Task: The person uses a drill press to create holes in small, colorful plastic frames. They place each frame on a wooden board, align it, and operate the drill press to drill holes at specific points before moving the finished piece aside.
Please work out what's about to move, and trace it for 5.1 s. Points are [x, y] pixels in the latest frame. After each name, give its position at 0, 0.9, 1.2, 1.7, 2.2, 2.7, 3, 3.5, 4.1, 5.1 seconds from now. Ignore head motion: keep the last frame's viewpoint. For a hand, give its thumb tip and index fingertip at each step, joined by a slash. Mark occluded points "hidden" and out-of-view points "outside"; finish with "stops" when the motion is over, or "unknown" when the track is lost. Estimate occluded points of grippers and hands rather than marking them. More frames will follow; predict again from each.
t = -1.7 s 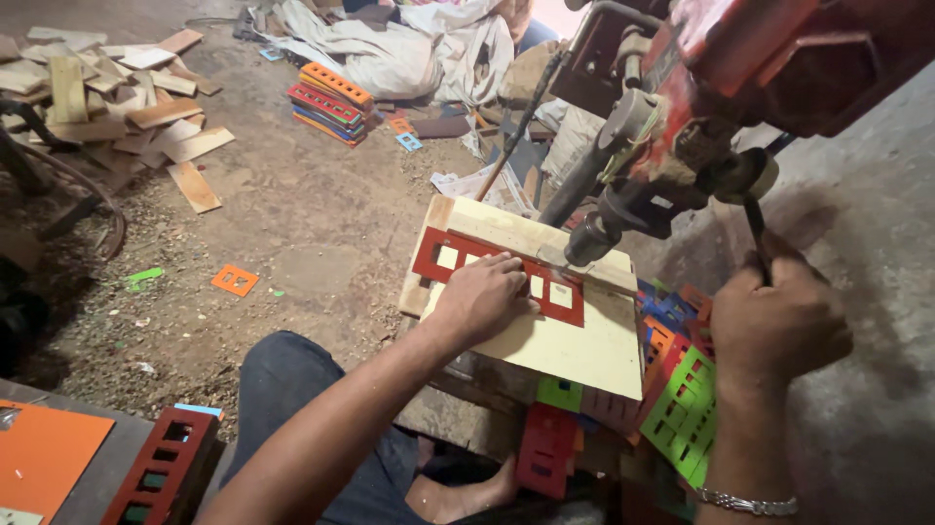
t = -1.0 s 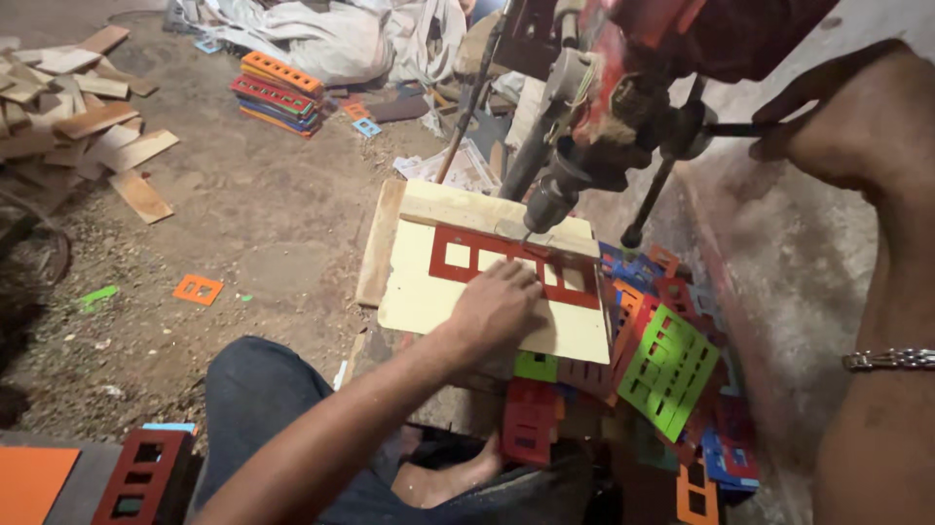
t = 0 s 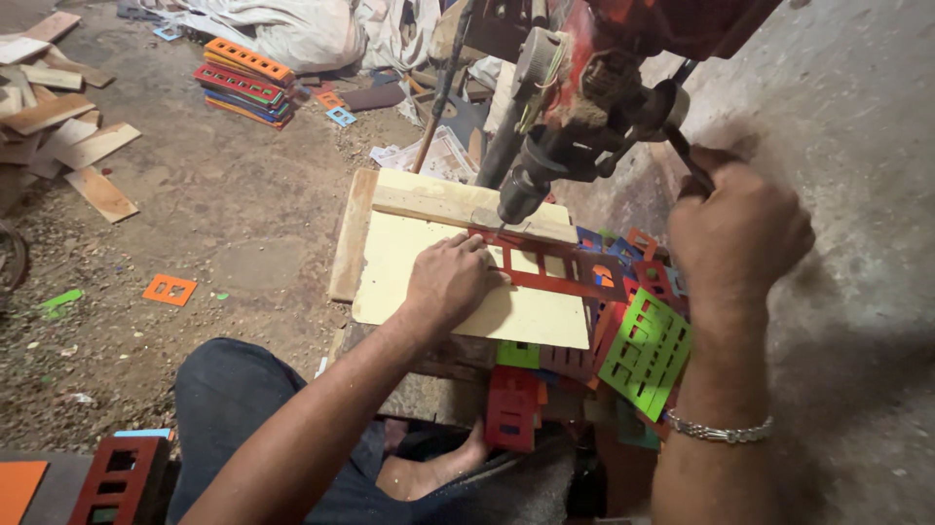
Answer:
red plastic frame with cutouts: [539, 264] [543, 273] [543, 404] [310, 254] [401, 260] [422, 244] [429, 244] [431, 246] [430, 246] [503, 257]
drill press feed handle: [672, 131] [676, 112] [674, 114] [666, 111] [666, 111] [669, 114] [670, 116] [665, 125] [659, 132] [669, 110]
left hand: [504, 279]/[480, 265] [501, 304]/[485, 283] [451, 392]/[462, 379] [410, 323]/[429, 291] [450, 300]/[435, 278] [474, 272]/[460, 268] [480, 272]/[469, 263] [484, 273]/[469, 267] [483, 274]/[471, 270] [447, 275]/[442, 273]
right hand: [700, 186]/[702, 161] [741, 138]/[739, 103] [724, 142]/[728, 104] [720, 139]/[722, 110] [736, 135]/[742, 91] [736, 138]/[723, 106] [733, 144]/[724, 115] [710, 184]/[709, 187] [678, 188]/[677, 172] [719, 134]/[739, 106]

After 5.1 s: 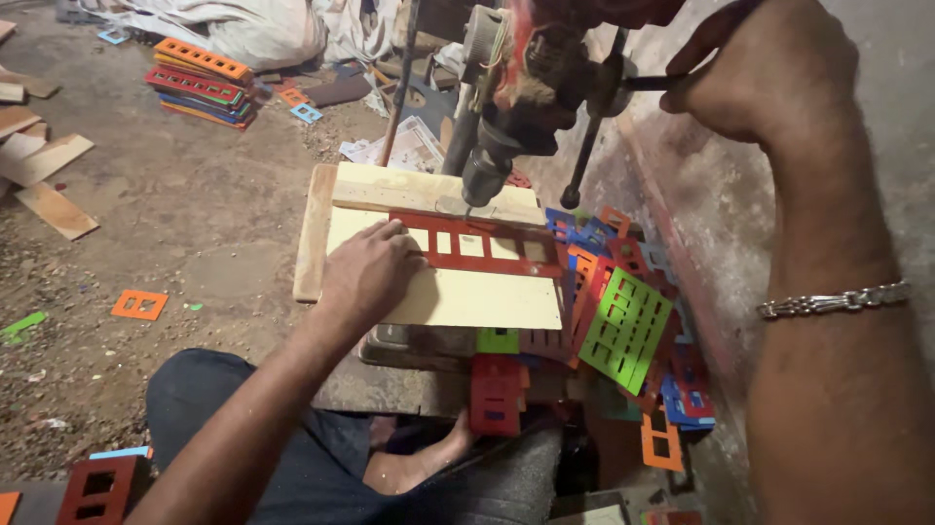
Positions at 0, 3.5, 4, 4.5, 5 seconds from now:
red plastic frame with cutouts: [96, 494] outside [183, 315] [390, 267] [400, 240]
drill press feed handle: [628, 85] [599, 118] [599, 118] [599, 118] [624, 95]
left hand: [420, 267]/[415, 265] [156, 519]/[52, 509] [231, 346]/[180, 286] [424, 299]/[419, 284] [444, 265]/[426, 257]

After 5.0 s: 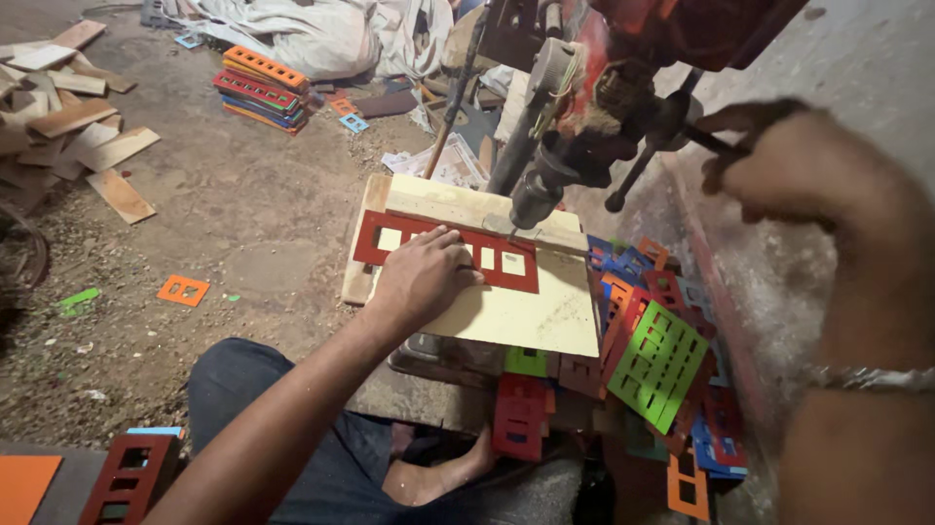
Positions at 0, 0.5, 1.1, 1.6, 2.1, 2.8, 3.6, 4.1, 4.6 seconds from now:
red plastic frame with cutouts: [446, 252] [445, 253] [449, 253] [515, 264] [547, 270] [550, 271] [546, 401] [296, 233] [406, 253]
left hand: [480, 281]/[463, 271] [479, 279]/[462, 270] [482, 292]/[476, 280] [467, 280]/[463, 271] [507, 281]/[489, 268] [509, 283]/[493, 265] [445, 392]/[456, 377] [365, 307]/[394, 278] [454, 294]/[438, 271]
right hand: [735, 184]/[713, 151] [681, 204]/[689, 209] [733, 152]/[727, 122] [738, 167]/[725, 126] [707, 177]/[704, 144] [683, 199]/[682, 181] [730, 153]/[723, 120] [722, 141]/[720, 141] [749, 161]/[716, 111]

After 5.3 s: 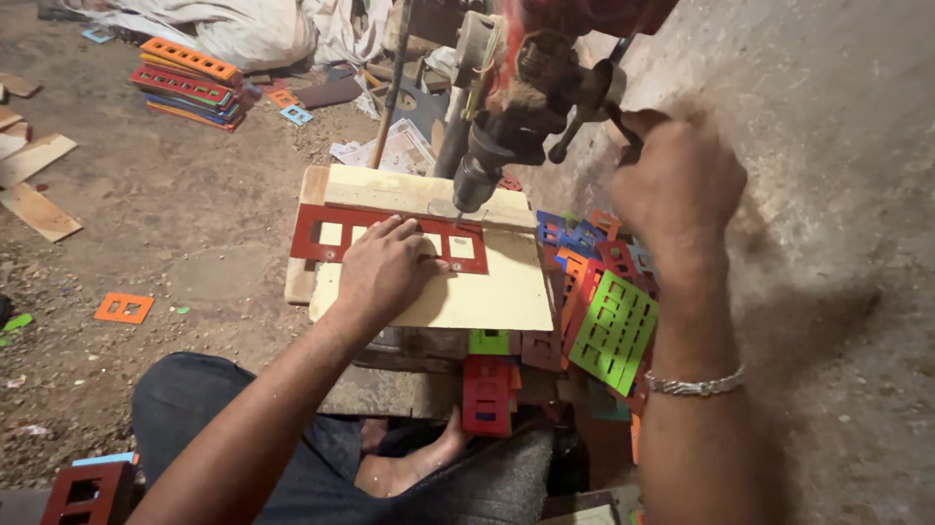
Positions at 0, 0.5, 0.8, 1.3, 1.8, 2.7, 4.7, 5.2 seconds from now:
red plastic frame with cutouts: [389, 239] [392, 241] [402, 241] [466, 248] [501, 251] [503, 250] hidden hidden
red plastic frame with cutouts: [85, 494] [85, 494] [85, 494] [85, 494] [85, 494] [85, 494] outside outside
drill press feed handle: [612, 108] [610, 112] [626, 93] [625, 89] [622, 93] [616, 110] hidden hidden
left hand: [445, 267]/[425, 257] [450, 266]/[426, 256] [457, 273]/[434, 257] [506, 302]/[490, 259] [454, 265]/[444, 261] [466, 258]/[451, 260] outside/[47, 511] [130, 476]/[23, 472]
right hand: [636, 155]/[636, 138] [627, 175]/[624, 175] [638, 118]/[647, 89] [667, 108]/[667, 77] [682, 121]/[674, 80] [628, 165]/[629, 143] unknown

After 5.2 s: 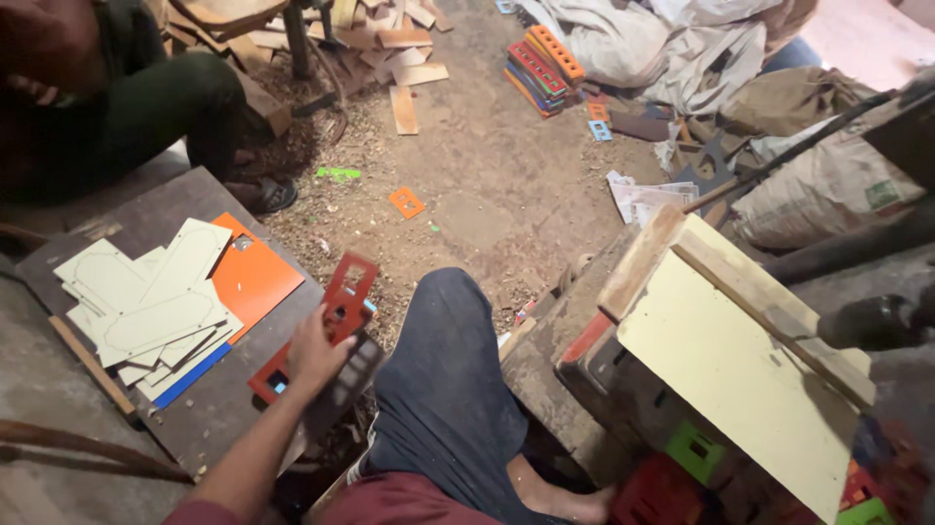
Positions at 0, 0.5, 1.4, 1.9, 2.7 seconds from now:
red plastic frame with cutouts: [316, 330] [679, 337] [714, 313] [716, 314] [777, 370]
left hand: [372, 324]/[333, 274] [611, 364]/[659, 320] [695, 342]/[686, 307] [693, 344]/[685, 311] [696, 386]/[723, 347]

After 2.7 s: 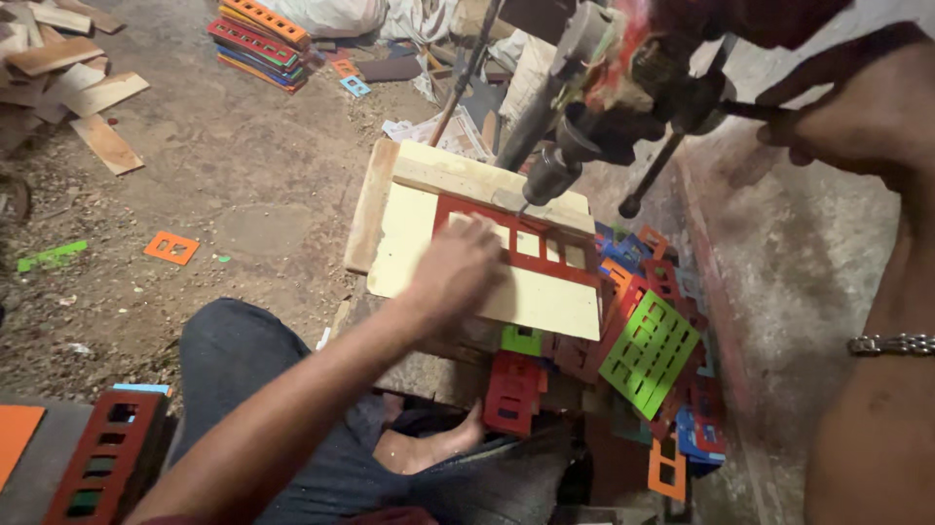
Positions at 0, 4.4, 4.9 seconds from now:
red plastic frame with cutouts: [517, 244] [415, 221] [450, 225]
left hand: [495, 285]/[499, 241] [470, 252]/[448, 234] [504, 255]/[485, 242]
right hand: [758, 132]/[765, 101] [759, 146]/[767, 120] [758, 148]/[768, 115]

